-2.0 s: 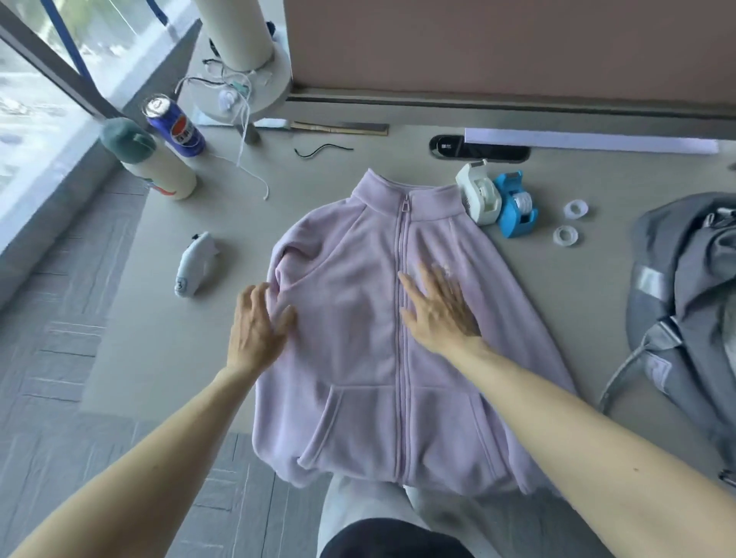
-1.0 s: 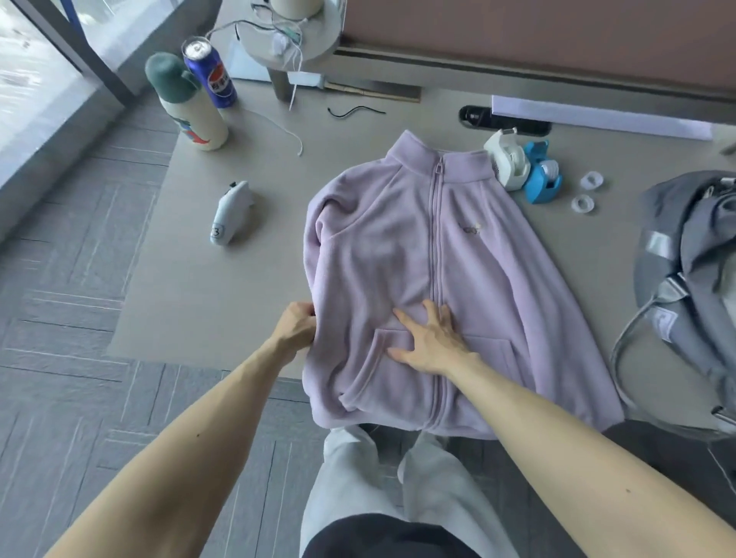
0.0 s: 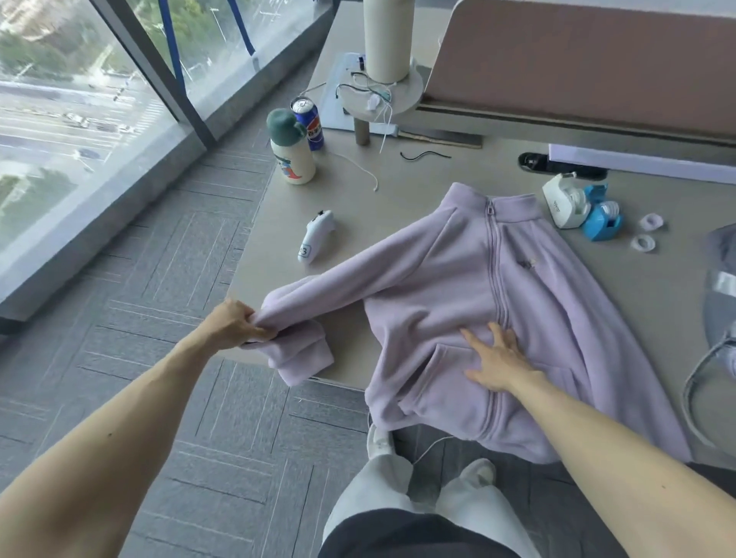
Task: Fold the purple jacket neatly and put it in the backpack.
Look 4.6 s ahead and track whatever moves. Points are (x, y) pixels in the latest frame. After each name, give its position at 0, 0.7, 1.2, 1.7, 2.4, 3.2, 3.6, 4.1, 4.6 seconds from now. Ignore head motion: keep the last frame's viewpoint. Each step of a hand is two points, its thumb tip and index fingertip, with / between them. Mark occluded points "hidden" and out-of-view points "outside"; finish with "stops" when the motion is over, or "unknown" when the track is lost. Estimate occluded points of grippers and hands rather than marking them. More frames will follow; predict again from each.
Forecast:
purple fleece jacket: (489, 322) (488, 318) (493, 339) (490, 321) (482, 330) (479, 323) (477, 321) (475, 320) (486, 326)
left hand: (277, 335)/(247, 339) (269, 246)/(272, 258) (405, 190)/(412, 203) (396, 286)/(371, 280) (383, 380)/(371, 374) (397, 275)/(384, 293) (408, 264)/(379, 248) (442, 305)/(424, 280) (547, 430)/(534, 376)
right hand: (464, 371)/(464, 328) (451, 345)/(461, 315) (450, 266)/(430, 241) (529, 332)/(517, 332) (554, 359)/(533, 358) (543, 376)/(537, 367) (565, 368)/(547, 376) (607, 415)/(615, 421) (640, 442)/(657, 453)

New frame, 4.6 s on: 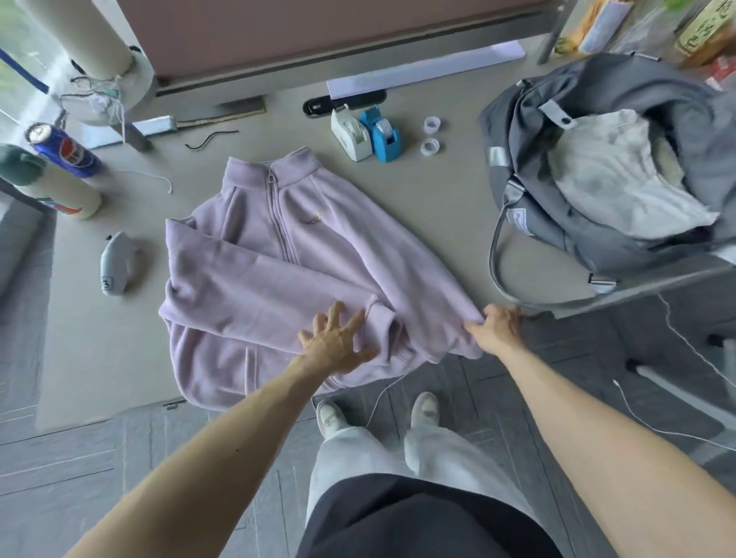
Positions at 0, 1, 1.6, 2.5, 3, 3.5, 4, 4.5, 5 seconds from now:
purple fleece jacket: (301, 282) (321, 276) (322, 269) (287, 288) (282, 288) (280, 289) (301, 271) (332, 257) (329, 262)
left hand: (379, 351)/(363, 308) (478, 205)/(474, 208) (430, 120)/(469, 142) (283, 307)/(292, 308) (307, 264)/(305, 269) (331, 230)/(332, 238) (348, 193)/(354, 190) (375, 193)/(368, 187) (302, 218)/(294, 218)
right hand: (464, 324)/(483, 326) (514, 159)/(506, 145) (457, 187)/(431, 166) (362, 269)/(350, 253) (364, 307)/(355, 283) (353, 291)/(362, 264) (396, 266)/(393, 228) (411, 237)/(426, 218) (428, 232)/(438, 219)

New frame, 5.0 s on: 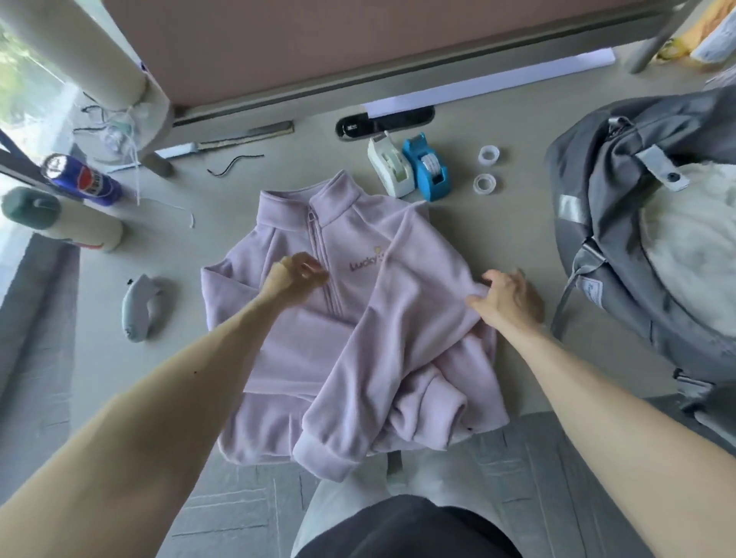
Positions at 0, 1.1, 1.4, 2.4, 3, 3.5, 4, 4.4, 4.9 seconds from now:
purple fleece jacket: (357, 322) (327, 333) (322, 343) (344, 406) (350, 439) (320, 399) (310, 299) (316, 287) (318, 287)
left hand: (328, 273)/(320, 271) (293, 422)/(277, 385) (250, 437)/(218, 426) (280, 533)/(288, 526) (220, 529)/(197, 484) (176, 451)/(170, 413) (168, 294)/(176, 310) (194, 279)/(202, 302) (209, 290)/(204, 313)
right hand: (473, 297)/(486, 278) (324, 408)/(329, 356) (389, 397)/(410, 375) (472, 461)/(475, 446) (498, 410)/(512, 359) (521, 356)/(489, 327) (436, 198)/(439, 226) (408, 201)/(425, 200) (300, 277)/(310, 240)

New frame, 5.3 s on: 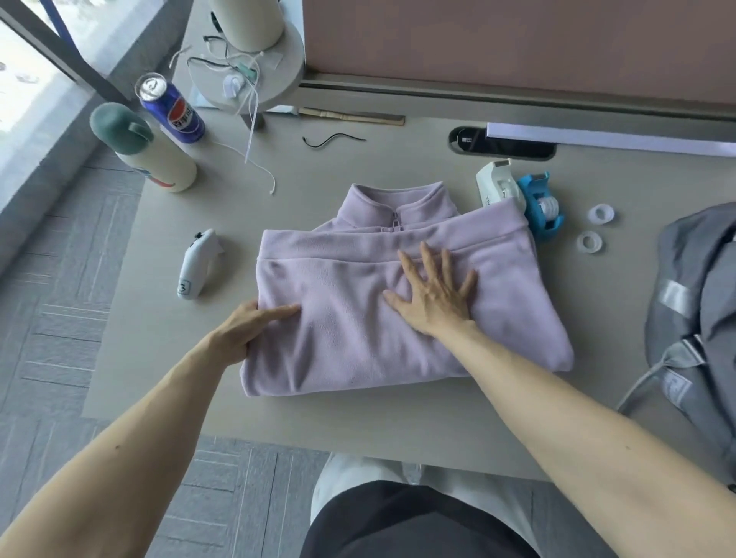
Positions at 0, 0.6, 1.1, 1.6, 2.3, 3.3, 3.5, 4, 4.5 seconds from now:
purple fleece jacket: (403, 299) (402, 303) (397, 305) (415, 295) (483, 294) (475, 297) (471, 295) (468, 299) (463, 299)
left hand: (304, 312)/(297, 310) (303, 337)/(286, 296) (285, 328)/(266, 248) (359, 289)/(358, 201) (546, 321)/(546, 268) (516, 343)/(494, 276) (514, 345)/(495, 280) (489, 362)/(487, 290) (505, 358)/(490, 270)
right hand: (384, 290)/(403, 250) (380, 324)/(395, 284) (390, 337)/(392, 302) (479, 304)/(498, 271) (567, 292)/(532, 303) (533, 295)/(511, 303) (506, 316)/(522, 297) (512, 318)/(517, 316) (495, 266)/(520, 284)

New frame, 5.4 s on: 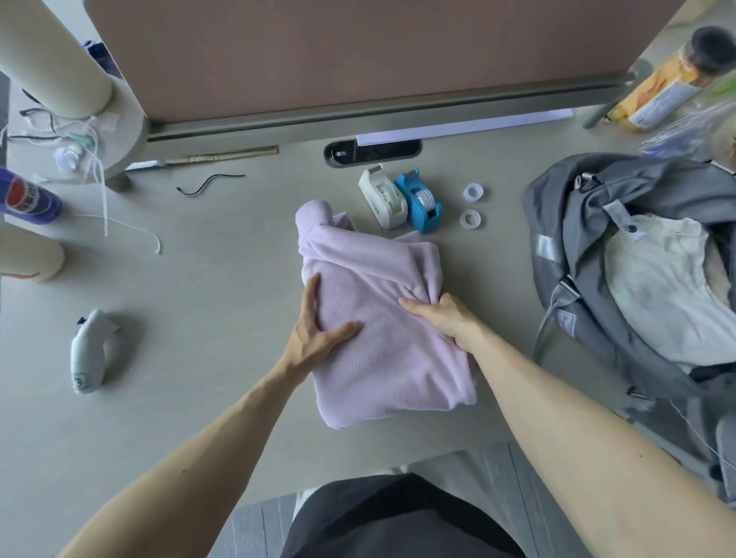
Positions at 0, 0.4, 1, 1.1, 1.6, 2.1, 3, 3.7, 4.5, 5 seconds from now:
purple fleece jacket: (382, 322) (411, 335) outside outside outside outside (716, 282) (721, 284) (730, 270) (724, 270)
gray backpack: (638, 288) (638, 288) (638, 288) (638, 288) (638, 288) (638, 288) (638, 288) (734, 268) outside outside
left hand: (363, 323)/(320, 272) (394, 347)/(345, 273) outside outside outside outside/(677, 216) outside/(677, 176) outside/(700, 213) outside/(717, 225) (721, 215)/(674, 185)
right hand: (400, 301)/(421, 305) (433, 309)/(442, 301) outside outside outside outside/(734, 242) (718, 262)/(701, 256) outside/(715, 161) outside outside

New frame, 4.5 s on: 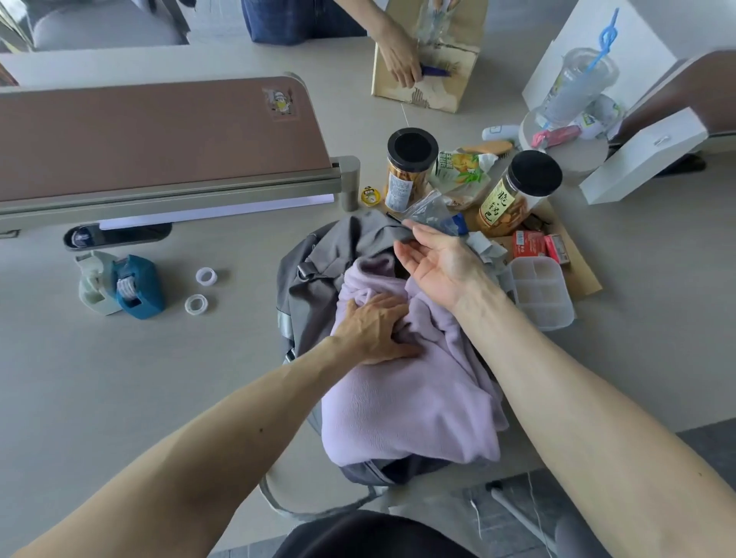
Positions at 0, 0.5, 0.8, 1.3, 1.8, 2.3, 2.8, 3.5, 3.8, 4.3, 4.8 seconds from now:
purple fleece jacket: (405, 370) (405, 369) (415, 368) (403, 363) (361, 355) (356, 354) (354, 364) (354, 355) (360, 349) (368, 330) (369, 331)
gray backpack: (379, 339) (395, 347) (393, 347) (398, 352) (360, 341) (369, 348) (368, 361) (361, 353) (362, 351) (357, 354) (362, 351)
left hand: (419, 348)/(407, 319) (386, 312)/(365, 277) (426, 420)/(432, 334) (412, 398)/(421, 343) (374, 409)/(378, 341) (412, 376)/(395, 336) (315, 335)/(317, 333) (290, 426)/(284, 427) (290, 447)/(268, 431) (298, 440)/(258, 437) (310, 439)/(264, 423)
right hand: (412, 232)/(402, 224) (411, 324)/(409, 287) (497, 350)/(488, 351) (485, 394)/(478, 379) (433, 396)/(421, 371) (439, 438)/(444, 442) (381, 392)/(406, 390) (290, 422)/(292, 356) (308, 419)/(300, 360) (310, 406)/(306, 355) (322, 398)/(311, 352)

